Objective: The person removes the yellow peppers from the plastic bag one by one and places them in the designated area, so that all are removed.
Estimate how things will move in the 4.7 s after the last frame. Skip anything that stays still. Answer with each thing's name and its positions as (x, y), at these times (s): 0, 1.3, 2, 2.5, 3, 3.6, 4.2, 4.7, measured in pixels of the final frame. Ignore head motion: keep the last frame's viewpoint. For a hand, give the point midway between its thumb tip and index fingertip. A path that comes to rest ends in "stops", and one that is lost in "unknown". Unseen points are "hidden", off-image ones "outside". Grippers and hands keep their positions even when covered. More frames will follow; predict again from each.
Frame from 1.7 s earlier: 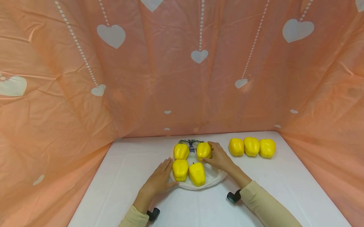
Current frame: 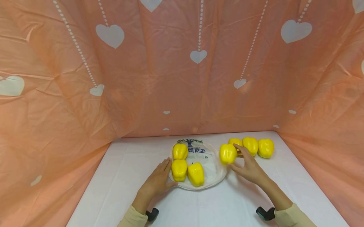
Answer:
yellow bell pepper: (227, 154) (239, 165) stops
right hand: (229, 155) (240, 165) (237, 164) (230, 161) (216, 164) (203, 170) (197, 173) (196, 174)

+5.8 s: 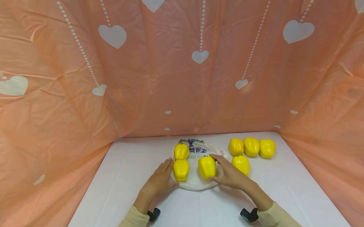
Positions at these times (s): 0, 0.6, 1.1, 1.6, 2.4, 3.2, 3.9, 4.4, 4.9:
yellow bell pepper: (207, 168) (219, 164) (231, 160) (244, 157) (258, 159) (259, 164) (257, 166) stops
right hand: (208, 167) (220, 163) (233, 160) (244, 157) (259, 158) (259, 165) (257, 165) (256, 165) (251, 161)

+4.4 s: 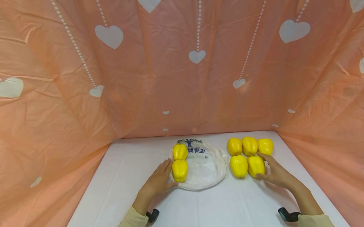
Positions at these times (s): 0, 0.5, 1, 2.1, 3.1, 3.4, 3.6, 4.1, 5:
right hand: (254, 165) (249, 160) (236, 159) (206, 163) (186, 168) (183, 168) (182, 169) (181, 169) (187, 168)

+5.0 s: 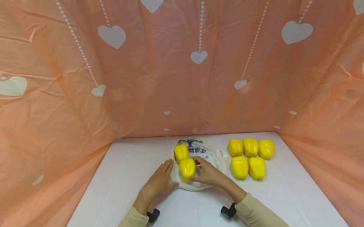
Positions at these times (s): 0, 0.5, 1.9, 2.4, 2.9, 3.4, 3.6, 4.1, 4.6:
yellow bell pepper: (187, 169) (195, 166) (229, 156) (241, 153) (253, 152) (264, 152) (268, 153) (274, 157) (275, 163)
right hand: (187, 168) (196, 165) (231, 157) (242, 154) (254, 152) (266, 153) (269, 155) (276, 158) (277, 162)

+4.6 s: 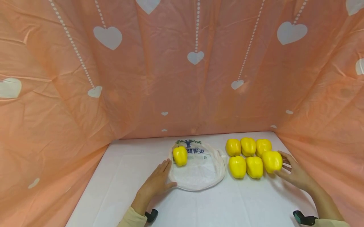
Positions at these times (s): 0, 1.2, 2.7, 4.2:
right hand: (274, 162) (272, 166) (267, 157) (218, 150)

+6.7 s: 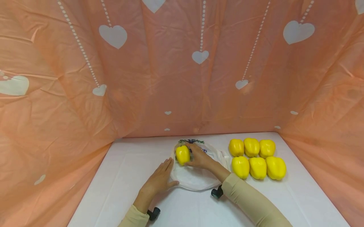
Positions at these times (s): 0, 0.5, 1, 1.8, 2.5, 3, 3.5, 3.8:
yellow bell pepper: (183, 155) (184, 155) (188, 155) (200, 157) (213, 161) (221, 167) (231, 177) (237, 182)
right hand: (183, 154) (184, 155) (189, 154) (201, 156) (214, 162) (223, 167) (234, 177) (240, 182)

